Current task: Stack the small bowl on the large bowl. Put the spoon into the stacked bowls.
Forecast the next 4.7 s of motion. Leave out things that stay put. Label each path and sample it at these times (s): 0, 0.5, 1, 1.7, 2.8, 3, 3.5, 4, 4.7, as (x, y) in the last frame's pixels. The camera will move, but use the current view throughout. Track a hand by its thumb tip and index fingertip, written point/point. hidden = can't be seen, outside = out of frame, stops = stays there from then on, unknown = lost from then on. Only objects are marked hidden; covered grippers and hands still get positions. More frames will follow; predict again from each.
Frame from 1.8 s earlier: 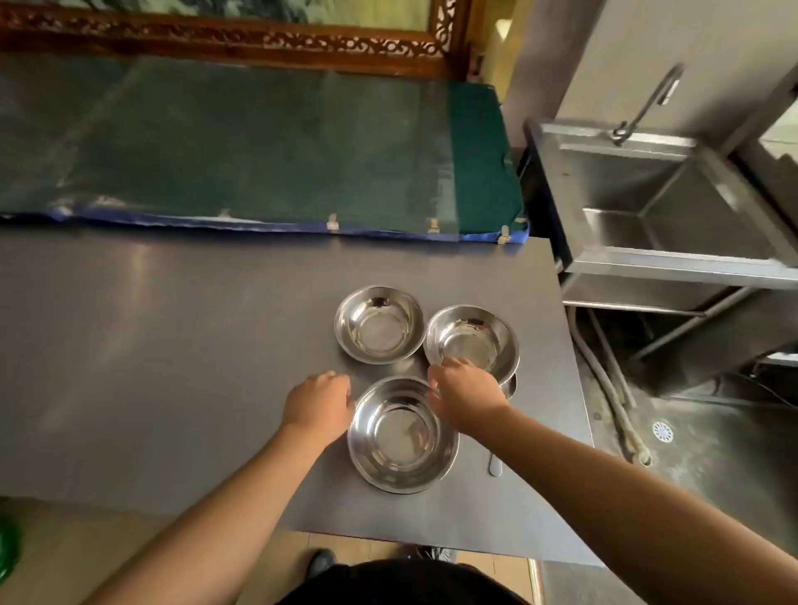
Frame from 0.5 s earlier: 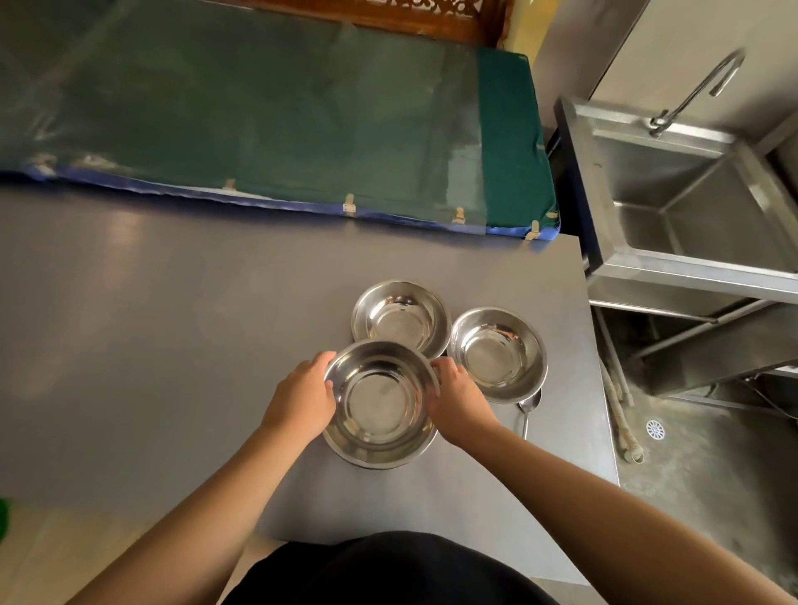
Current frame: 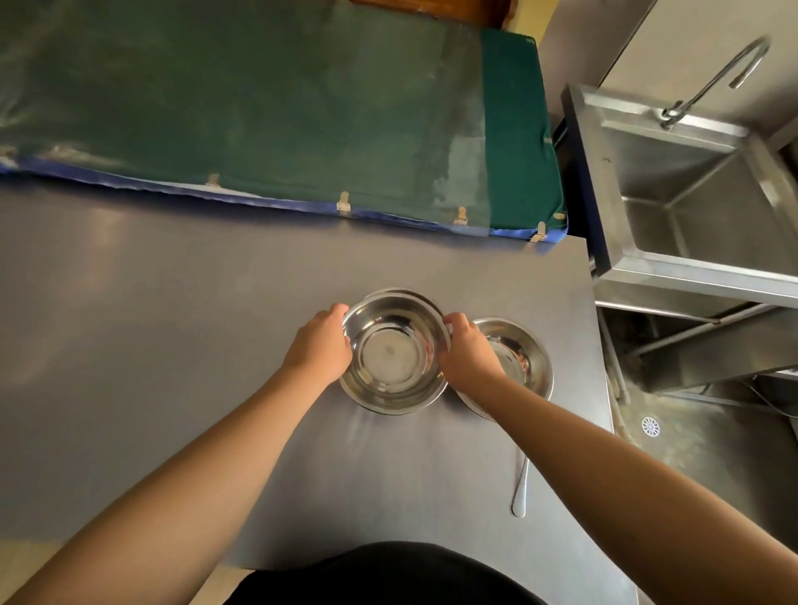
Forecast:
stainless steel bowl: (394, 353) (401, 335) (398, 334) (380, 351) (503, 361) (503, 368) (491, 376) (461, 392) (442, 413)
left hand: (342, 335)/(344, 314) (351, 324)/(358, 303) (347, 325)/(351, 297) (328, 340)/(329, 314) (447, 343)/(459, 322) (445, 353)/(457, 325) (433, 363)/(443, 334) (403, 385)/(411, 352) (381, 412)/(382, 373)
right hand: (447, 342)/(446, 321) (449, 327)/(450, 314) (450, 329)/(446, 322) (432, 344)/(431, 335) (550, 369)/(553, 352) (552, 377)/(552, 361) (538, 385)/(535, 375) (529, 431)/(541, 426) (527, 467)/(523, 467)

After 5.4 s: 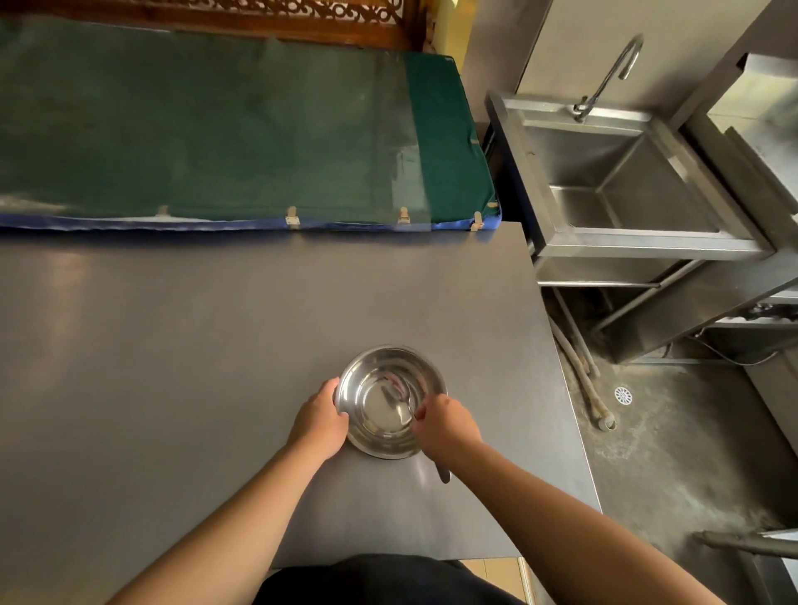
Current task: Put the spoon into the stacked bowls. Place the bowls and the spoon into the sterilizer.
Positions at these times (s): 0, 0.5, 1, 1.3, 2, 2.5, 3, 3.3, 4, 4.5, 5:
stainless steel bowl: (390, 402) (388, 406) (384, 406) (386, 406) (416, 392) (583, 436) outside hidden hidden hidden hidden
metal spoon: (416, 424) (399, 430) (400, 425) (405, 425) (428, 422) (603, 505) outside hidden hidden hidden hidden
left hand: (339, 412)/(337, 379) (340, 420)/(330, 387) (344, 404)/(320, 376) (344, 407)/(335, 386) (361, 372)/(375, 355) (522, 367)/(543, 342) outside outside unknown
right hand: (428, 425)/(426, 435) (422, 432)/(416, 432) (433, 404)/(430, 382) (434, 409)/(430, 386) (478, 414)/(469, 389) (653, 503)/(672, 466) outside unknown

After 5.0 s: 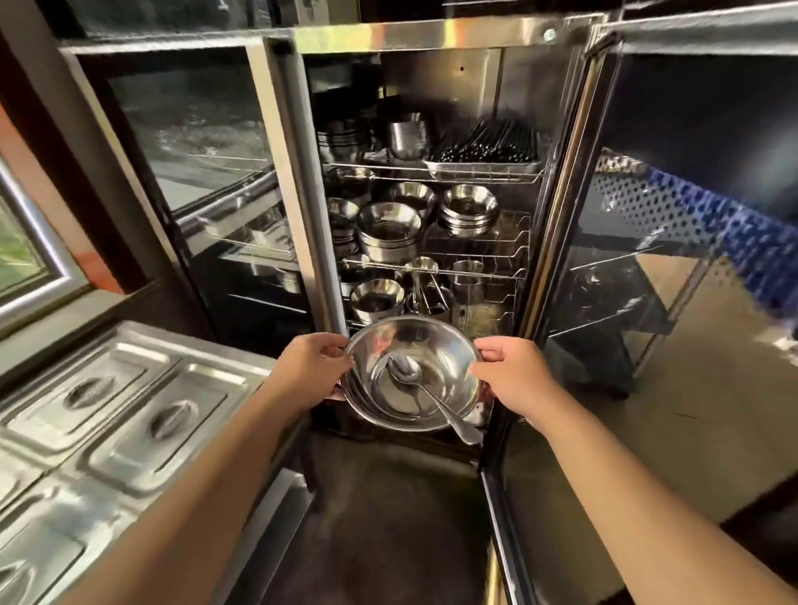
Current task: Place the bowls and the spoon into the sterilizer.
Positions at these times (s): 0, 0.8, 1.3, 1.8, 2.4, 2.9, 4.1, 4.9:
stainless steel bowl: (411, 373) (459, 248) (472, 247) stops
metal spoon: (431, 397) (468, 263) (477, 256) (483, 262) (484, 256) (483, 258) hidden (425, 309)
left hand: (349, 363)/(355, 348) (429, 231)/(428, 229) (451, 230)/(444, 240) (456, 244)/(458, 247) (454, 248)/(452, 238) (426, 278)/(426, 262) (407, 289)/(408, 264) (410, 285)/(409, 263)
right hand: (473, 370)/(454, 351) (500, 252)/(491, 243) (502, 246)/(504, 242) (506, 252)/(510, 248) (477, 246)/(487, 248) (482, 258)/(484, 264) (450, 314)/(452, 317) (429, 314)/(433, 317)

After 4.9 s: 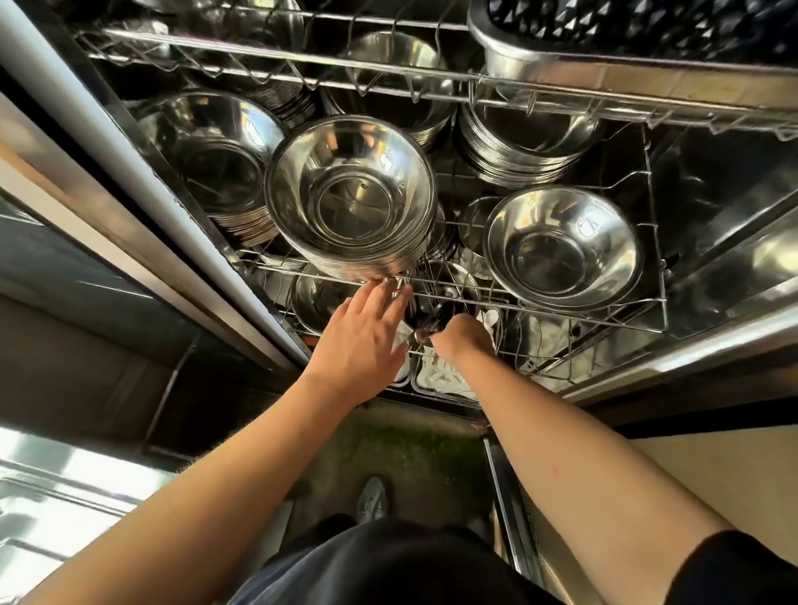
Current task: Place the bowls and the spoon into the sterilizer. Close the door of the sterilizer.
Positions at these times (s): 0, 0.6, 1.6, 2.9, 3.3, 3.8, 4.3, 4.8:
stainless steel bowl: (562, 248) (562, 248) (557, 246) (519, 247) (502, 246) stops
left hand: (410, 340)/(403, 279) (441, 330)/(419, 287) (544, 302)/(495, 224) (517, 303)/(480, 248) (499, 297)/(470, 252) (488, 300)/(475, 255) (659, 464)/(657, 417) unknown
right hand: (438, 338)/(446, 345) (478, 333)/(487, 328) (547, 306)/(614, 253) (542, 229)/(579, 219) (529, 231)/(565, 220) (563, 251)/(588, 221) outside unknown

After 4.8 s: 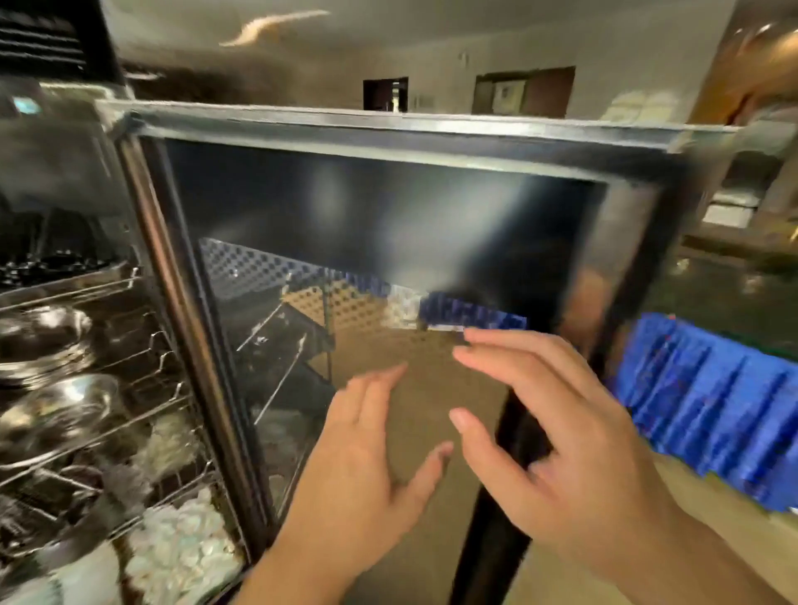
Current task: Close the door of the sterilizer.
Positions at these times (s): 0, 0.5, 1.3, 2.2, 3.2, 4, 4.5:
glass sterilizer door with handle: (387, 355) (327, 387) (195, 550) (8, 465) outside (19, 376) (43, 379)
left hand: (450, 448)/(412, 369) (585, 419)/(544, 336) outside unknown
right hand: (462, 407)/(459, 350) (645, 359)/(642, 293) outside unknown

